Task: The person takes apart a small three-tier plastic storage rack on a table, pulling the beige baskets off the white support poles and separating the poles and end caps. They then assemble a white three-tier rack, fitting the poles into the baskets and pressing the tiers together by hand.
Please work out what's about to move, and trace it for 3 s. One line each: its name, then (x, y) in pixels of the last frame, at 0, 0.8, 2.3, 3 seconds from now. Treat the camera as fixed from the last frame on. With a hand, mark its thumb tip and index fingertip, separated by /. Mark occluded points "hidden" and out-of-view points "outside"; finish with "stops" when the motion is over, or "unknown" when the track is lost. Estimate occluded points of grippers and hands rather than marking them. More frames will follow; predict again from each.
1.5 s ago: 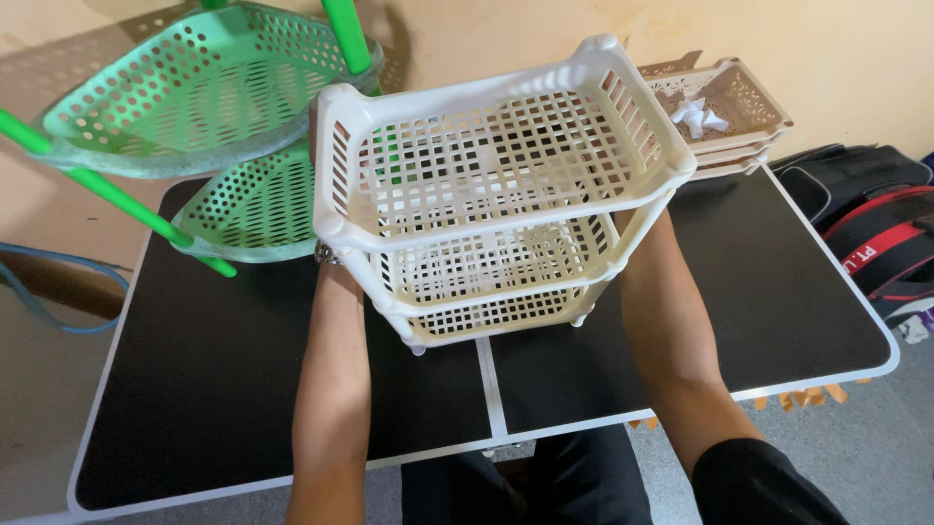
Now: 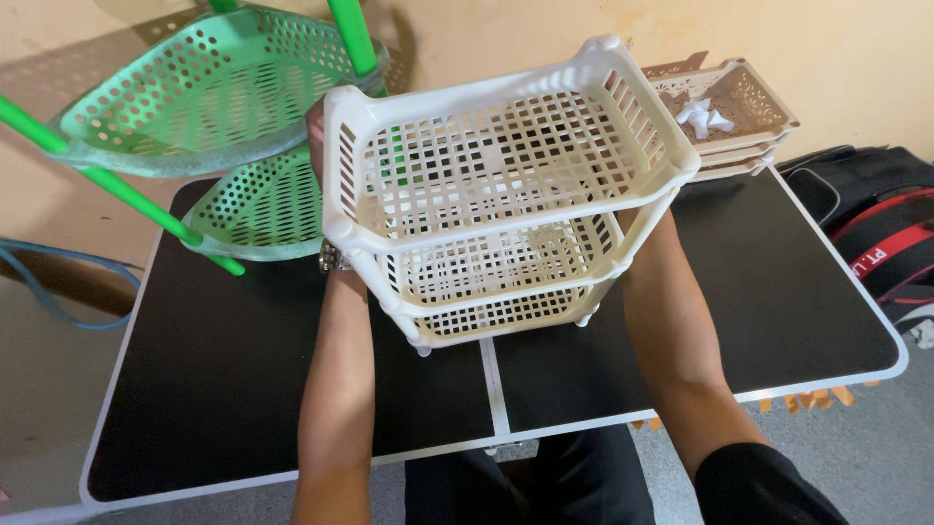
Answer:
left hand: (331, 118)/(346, 96) (331, 123)/(344, 100) (325, 121)/(342, 91) (332, 290)/(307, 235)

